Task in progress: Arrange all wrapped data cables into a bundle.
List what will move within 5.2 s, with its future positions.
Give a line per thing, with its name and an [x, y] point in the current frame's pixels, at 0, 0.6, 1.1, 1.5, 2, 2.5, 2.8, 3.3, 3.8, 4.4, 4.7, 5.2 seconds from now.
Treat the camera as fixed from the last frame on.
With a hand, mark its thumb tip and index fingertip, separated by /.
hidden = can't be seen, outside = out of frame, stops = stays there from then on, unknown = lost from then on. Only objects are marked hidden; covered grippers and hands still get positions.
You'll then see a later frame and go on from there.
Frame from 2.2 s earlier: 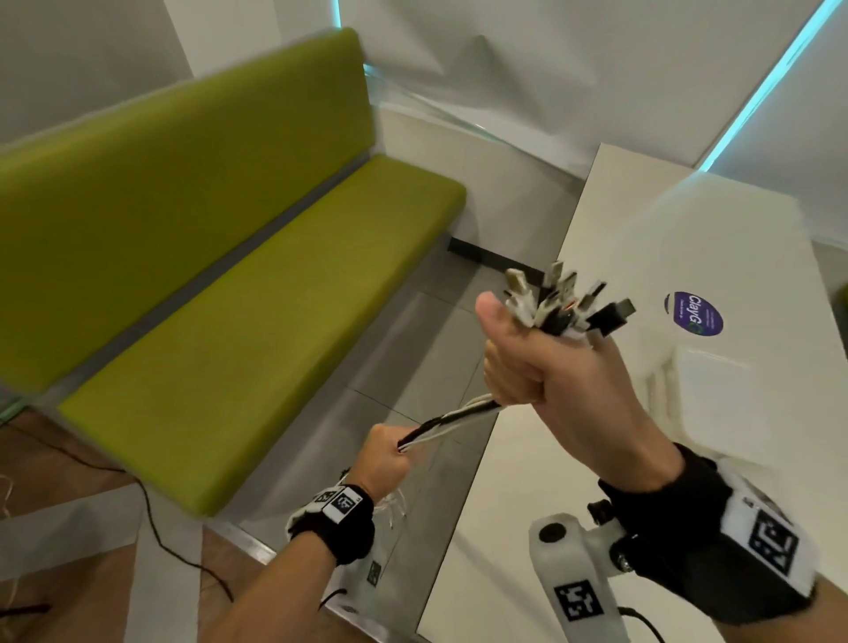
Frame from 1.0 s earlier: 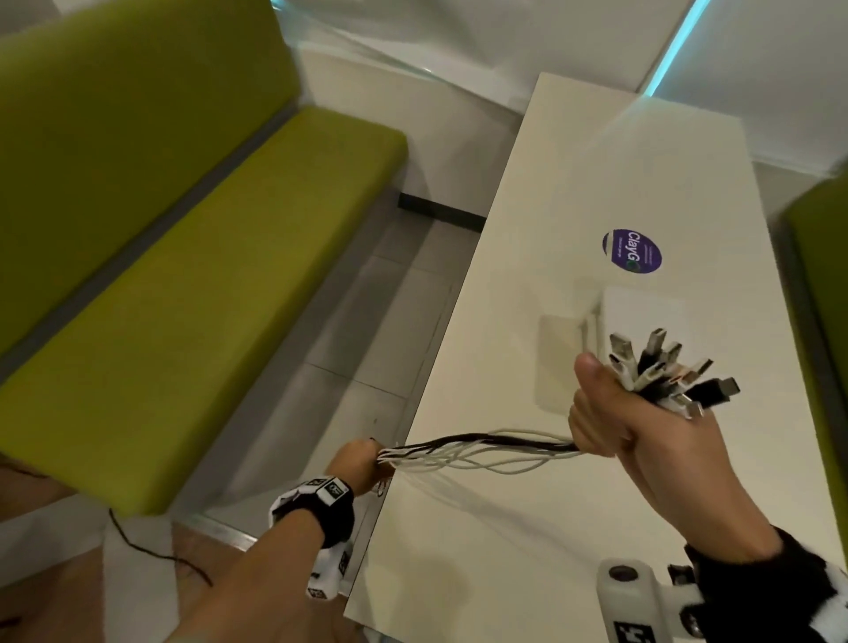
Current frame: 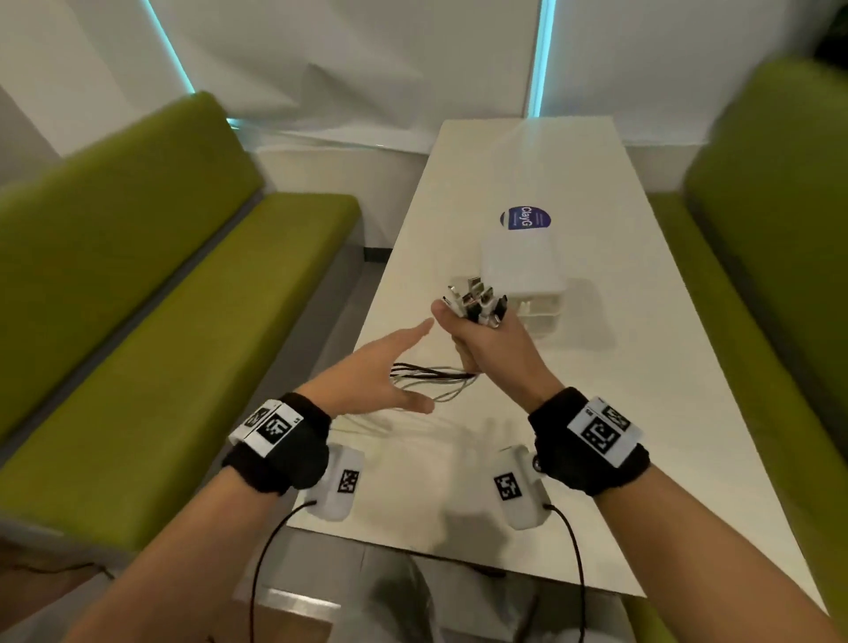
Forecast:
bundle of black and white data cables: [448, 377] [581, 443] [524, 419] [523, 429] [498, 392] [495, 388] [525, 391] [502, 410] [503, 396] [526, 358] [516, 377] [519, 386]
left hand: [436, 401]/[433, 319] [563, 454]/[510, 458] [514, 432]/[475, 432] [488, 439]/[444, 436] [489, 415]/[478, 422] [491, 421]/[444, 409] [490, 387]/[452, 406] [486, 383]/[451, 409] [479, 367]/[450, 405] [483, 370]/[456, 405] [477, 362]/[475, 418] [501, 365]/[486, 421]
right hand: [434, 304]/[471, 335] [611, 353]/[660, 399] [582, 322]/[597, 393] [559, 329]/[591, 389] [464, 370]/[466, 426] [450, 387]/[488, 434] [479, 377]/[489, 421] [456, 418]/[478, 428] [467, 402]/[454, 405] [508, 382]/[536, 388] [485, 365]/[472, 357] [492, 359]/[464, 365]

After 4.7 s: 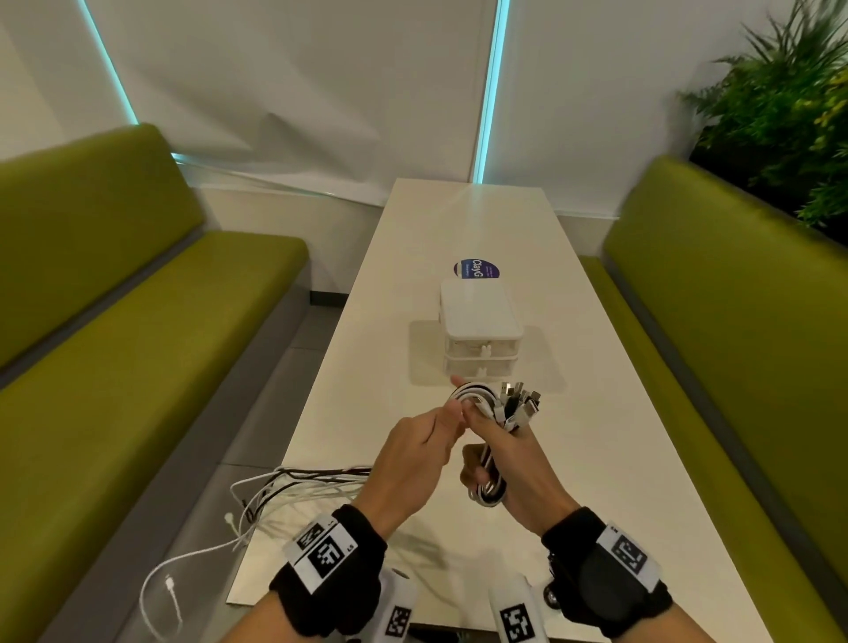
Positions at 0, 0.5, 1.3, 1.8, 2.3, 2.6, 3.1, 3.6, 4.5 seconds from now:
bundle of black and white data cables: [493, 414] [496, 423] [487, 450] [496, 467] [501, 463] [525, 446] [516, 454] [519, 474] [474, 448]
left hand: [456, 399]/[453, 457] [476, 402]/[463, 460] [475, 444]/[460, 469] [481, 499]/[440, 511] [487, 483]/[452, 497] [395, 471]/[360, 493] [492, 505]/[481, 463] [448, 501]/[408, 500] [444, 482]/[428, 478]
right hand: [462, 403]/[447, 395] [472, 396]/[440, 403] [484, 384]/[481, 436] [512, 366]/[526, 426] [497, 372]/[533, 418] [535, 363]/[568, 403] [512, 366]/[547, 411] [492, 398]/[535, 434] [429, 480]/[431, 476]

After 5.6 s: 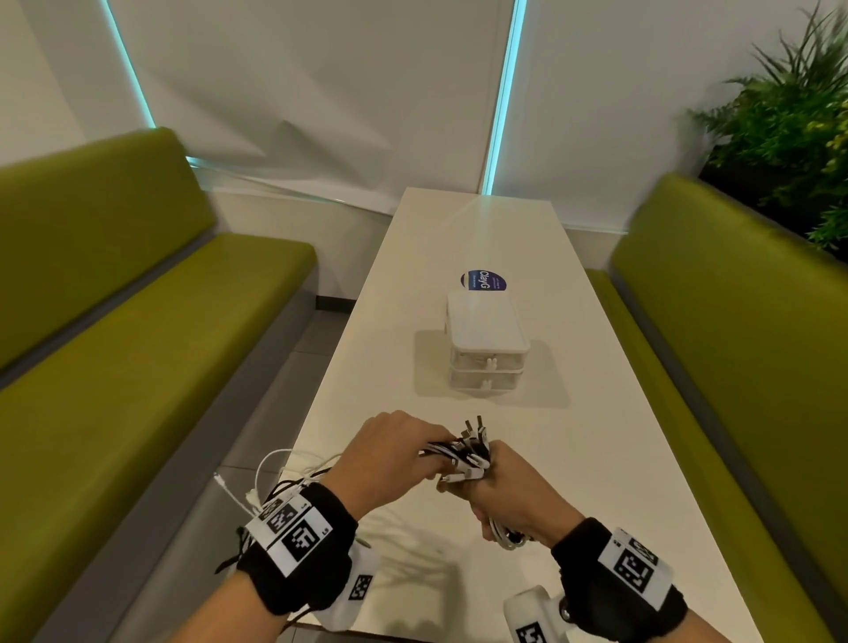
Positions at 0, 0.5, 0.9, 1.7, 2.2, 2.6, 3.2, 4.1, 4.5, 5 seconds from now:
bundle of black and white data cables: [470, 464] [473, 480] [473, 475] [493, 440] [483, 439] [482, 450] [484, 464] [485, 448] [485, 436] [505, 440]
left hand: [445, 454]/[452, 452] [455, 471]/[444, 479] [462, 528]/[463, 471] [454, 460]/[435, 445] [451, 393]/[461, 442] [465, 404]/[472, 453] [491, 437]/[510, 436] [488, 491]/[487, 480] [488, 480]/[476, 449] [446, 478]/[408, 486]
right hand: [446, 479]/[445, 489] [455, 497]/[471, 503] [446, 497]/[438, 493] [459, 461]/[478, 469] [447, 421]/[441, 410] [456, 428]/[444, 392] [482, 398]/[453, 424] [436, 446]/[430, 456] [452, 411]/[453, 439] [478, 392]/[503, 419]

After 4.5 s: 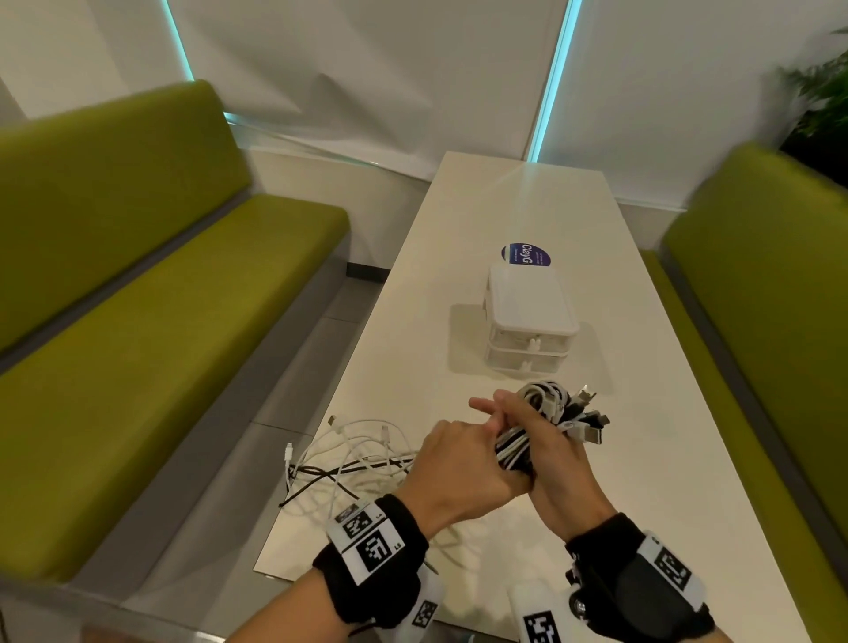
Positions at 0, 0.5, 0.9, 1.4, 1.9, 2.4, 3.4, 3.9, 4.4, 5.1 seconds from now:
bundle of black and white data cables: [533, 424] [553, 429] [525, 426] [579, 427] [579, 428] [566, 418] [566, 410] [567, 409] [579, 415] [566, 411]
left hand: [532, 471]/[519, 435] [484, 463]/[443, 468] [503, 487]/[475, 471] [479, 416]/[487, 412] [460, 459]/[454, 445] [436, 403]/[402, 438] [327, 390]/[329, 383] [338, 431]/[336, 351] [304, 376]/[319, 376] [366, 411]/[374, 329]
right hand: [498, 395]/[498, 425] [527, 375]/[554, 408] [495, 426]/[528, 424] [552, 378]/[580, 407] [560, 376]/[591, 406] [551, 366]/[577, 398] [542, 368]/[564, 388] [544, 369]/[562, 382] [551, 377]/[575, 392] [537, 377]/[555, 392]

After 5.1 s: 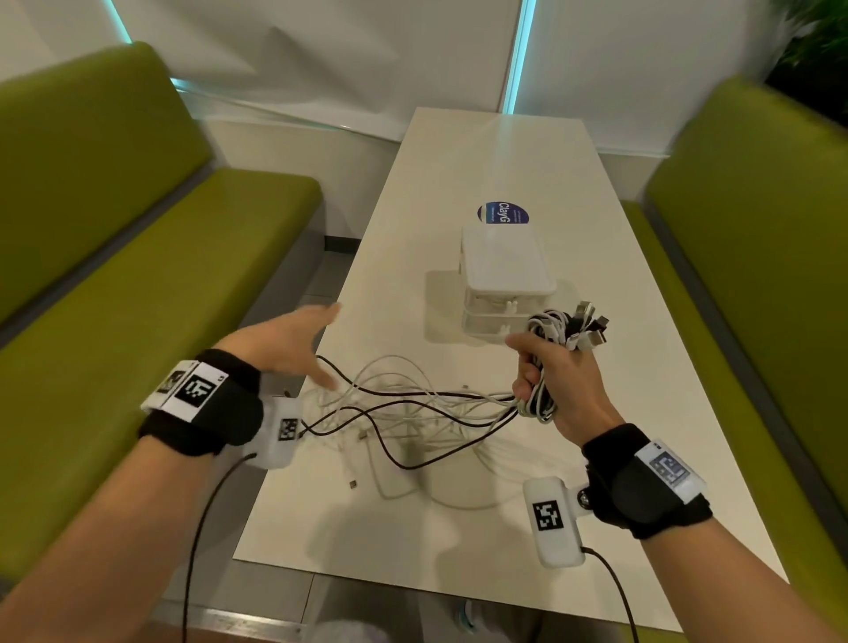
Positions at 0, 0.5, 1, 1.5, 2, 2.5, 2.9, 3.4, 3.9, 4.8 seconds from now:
bundle of black and white data cables: [541, 374] [556, 371] [558, 371] [509, 379] [491, 399] [491, 412] [490, 410] [481, 387] [486, 407] [507, 427]
left hand: [336, 390]/[340, 303] [523, 417]/[495, 428] [430, 415]/[384, 414] [462, 396]/[413, 393] [458, 379]/[425, 386] [475, 388]/[436, 388] [460, 386]/[442, 380] [500, 421]/[473, 364] [515, 429]/[475, 382] [517, 425]/[494, 397]
right hand: [510, 341]/[528, 355] [519, 333]/[553, 357] [524, 335]/[554, 356] [463, 370]/[478, 386] [441, 403]/[463, 412] [458, 417]/[440, 398] [447, 410]/[464, 418] [454, 396]/[472, 417] [466, 430]/[477, 441] [459, 451]/[473, 454]

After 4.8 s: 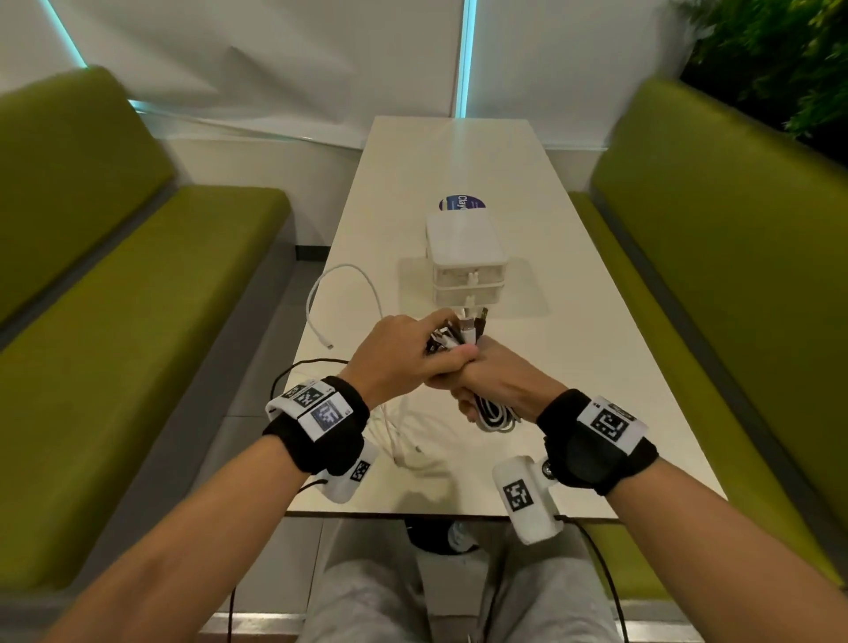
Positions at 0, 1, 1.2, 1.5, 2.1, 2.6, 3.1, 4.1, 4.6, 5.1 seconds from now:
bundle of black and white data cables: [470, 355] [471, 340] [468, 351] [466, 353] [474, 333] [475, 331] [460, 347] [464, 363] [467, 366] [468, 359]
left hand: [477, 348]/[459, 336] [450, 311]/[445, 352] [450, 332]/[441, 371] [441, 332]/[441, 361] [452, 365]/[440, 393] [432, 389]/[403, 397] [412, 378]/[400, 388] [438, 376]/[404, 379] [423, 339]/[433, 344] [415, 317]/[417, 320]
right hand: [435, 381]/[446, 381] [445, 313]/[430, 304] [439, 325]/[420, 323] [436, 325]/[417, 326] [461, 289]/[464, 308] [444, 310]/[463, 315] [427, 341]/[442, 345] [425, 391]/[439, 373] [439, 373]/[442, 367] [439, 357]/[447, 350]

